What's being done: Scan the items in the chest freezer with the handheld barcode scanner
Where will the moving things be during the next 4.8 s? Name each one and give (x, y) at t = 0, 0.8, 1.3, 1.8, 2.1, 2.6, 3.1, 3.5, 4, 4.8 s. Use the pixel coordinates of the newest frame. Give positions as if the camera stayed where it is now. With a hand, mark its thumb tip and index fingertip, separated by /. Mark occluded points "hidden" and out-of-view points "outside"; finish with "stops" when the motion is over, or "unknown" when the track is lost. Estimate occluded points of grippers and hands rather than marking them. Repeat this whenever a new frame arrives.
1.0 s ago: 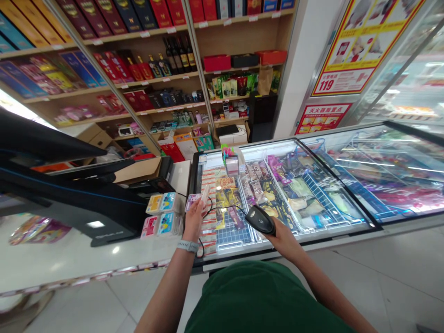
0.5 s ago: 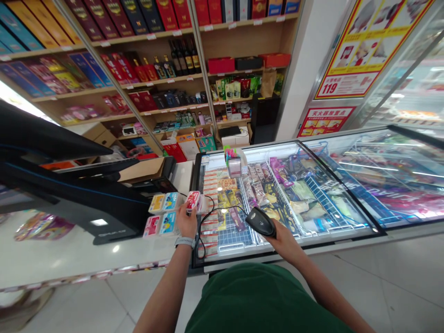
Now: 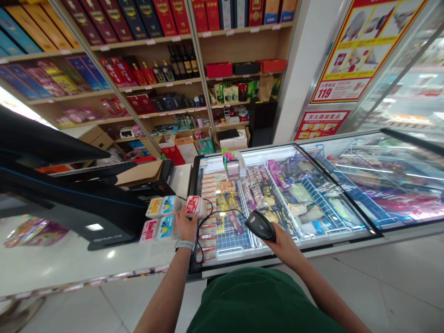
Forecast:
black handheld barcode scanner: (260, 226) (246, 215) (220, 221) (203, 230) (193, 235) (193, 238) (197, 238) (196, 238) (195, 237) (185, 242)
left hand: (196, 213)/(186, 205) (256, 232)/(247, 218) (226, 235)/(222, 226) unknown
right hand: (265, 238)/(263, 228) (248, 224)/(243, 218) (233, 228)/(221, 224) (210, 234)/(207, 229) (228, 215)/(227, 207) (242, 184)/(237, 181) (241, 181)/(237, 179) (241, 182)/(237, 180) (228, 195)/(226, 188) (192, 221)/(189, 200)

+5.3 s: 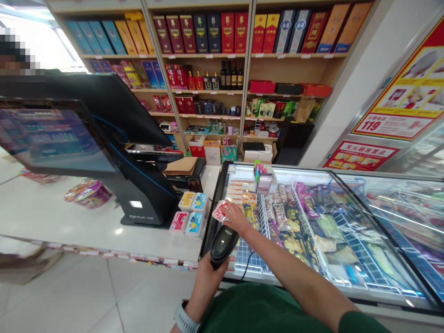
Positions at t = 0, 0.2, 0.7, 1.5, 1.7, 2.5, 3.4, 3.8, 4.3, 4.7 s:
black handheld barcode scanner: (223, 244) (225, 243) (227, 239) (257, 229) (264, 229) (279, 239) (274, 238) stops
small plastic box with red label: (221, 211) (220, 212) (232, 213) (285, 212) (293, 210) (299, 211) stops
left hand: (228, 258)/(226, 253) (228, 255)/(226, 252) (231, 252)/(230, 248) (251, 242)/(255, 230) (260, 242)/(261, 226) (275, 255)/(278, 245) (272, 253)/(271, 243) stops
right hand: (225, 223)/(221, 208) (227, 222)/(222, 210) (234, 217)/(230, 212) (291, 220)/(290, 217) (302, 218)/(301, 213) (311, 219)/(307, 215) stops

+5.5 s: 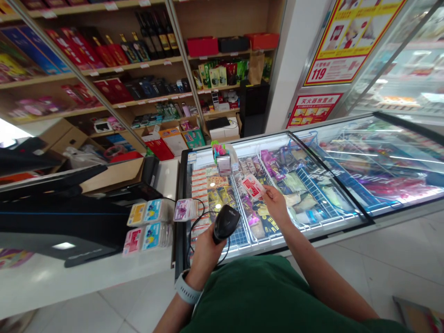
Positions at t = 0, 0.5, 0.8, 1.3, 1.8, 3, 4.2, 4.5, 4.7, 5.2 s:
black handheld barcode scanner: (226, 223) (226, 221) (225, 220) (225, 223) (222, 225) (220, 226) (212, 228) (205, 229) (199, 230) (197, 231)
small plastic box with red label: (252, 187) (251, 186) (252, 187) (264, 192) (280, 184) stops
left hand: (222, 238)/(223, 227) (222, 236)/(223, 223) (222, 235)/(222, 222) (223, 237)/(222, 227) (221, 240)/(220, 231) (220, 240)/(219, 231) (211, 242)/(210, 232) (207, 243)/(204, 234) (203, 243)/(201, 238) (198, 249)/(197, 233)
right hand: (261, 192)/(261, 187) (261, 193)/(260, 187) (261, 193)/(260, 187) (272, 195)/(271, 191) (283, 191)/(282, 187) (279, 191)/(281, 186) (233, 199)/(233, 188) (207, 209)/(204, 197) (194, 216)/(190, 204) (186, 223)/(179, 211)

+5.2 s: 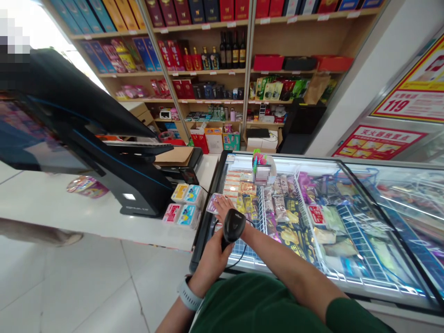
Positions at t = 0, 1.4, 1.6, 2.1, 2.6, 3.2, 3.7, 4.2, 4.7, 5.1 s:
black handheld barcode scanner: (233, 227) (251, 228) (253, 228) (259, 225) (262, 221) (266, 219) (269, 221) (269, 221) (271, 223) (272, 226)
small plastic box with purple label: (215, 203) hidden (265, 213) (281, 216) (287, 218) (286, 216) (291, 216) (295, 211) (296, 207) (296, 207)
left hand: (231, 243)/(232, 229) (238, 245)/(245, 225) (241, 244)/(247, 226) (246, 238)/(252, 222) (248, 233)/(255, 217) (253, 232)/(260, 217) (255, 233)/(263, 219) (257, 234)/(264, 220) (258, 235)/(266, 221) (258, 237)/(267, 223)

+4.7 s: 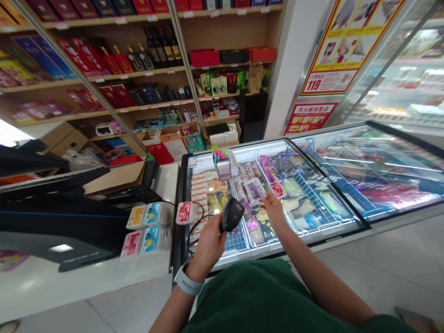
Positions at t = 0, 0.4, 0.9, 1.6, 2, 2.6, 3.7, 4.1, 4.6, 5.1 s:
small plastic box with purple label: (255, 191) (254, 190) (254, 191) (253, 190) (254, 190) (253, 190) (254, 191) (271, 189) (277, 185) (281, 190)
right hand: (261, 197)/(262, 193) (262, 197)/(262, 193) (261, 197)/(262, 192) (260, 196)/(261, 192) (260, 197)/(261, 192) (260, 196)/(260, 192) (261, 198)/(262, 193) (277, 194)/(277, 189) (283, 193)/(280, 186) (279, 197)/(281, 190)

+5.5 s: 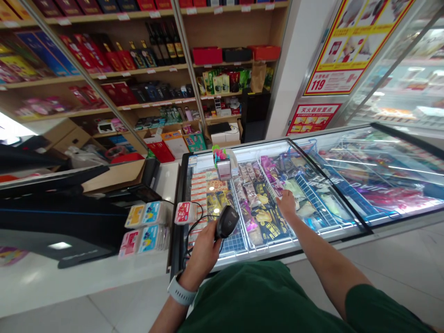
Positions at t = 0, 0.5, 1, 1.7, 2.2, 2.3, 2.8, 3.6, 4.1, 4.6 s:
black handheld barcode scanner: (227, 222) (225, 223) (224, 224) (221, 226) (216, 227) (215, 229) (208, 229) (206, 229) (208, 227) (210, 228)
left hand: (218, 238)/(222, 222) (216, 240)/(220, 223) (215, 241)/(219, 224) (212, 244)/(216, 224) (207, 247)/(211, 226) (206, 248)/(210, 227) (199, 250)/(203, 231) (198, 249)/(203, 228) (200, 247)/(202, 224) (203, 247)/(206, 226)
right hand: (279, 198)/(282, 192) (278, 198)/(282, 192) (276, 199)/(280, 191) (254, 207)/(255, 198) (229, 213)/(227, 203) (222, 214)/(218, 204) (191, 223)/(188, 208) (189, 221)/(183, 212) (191, 222)/(184, 219) (218, 214)/(217, 214)

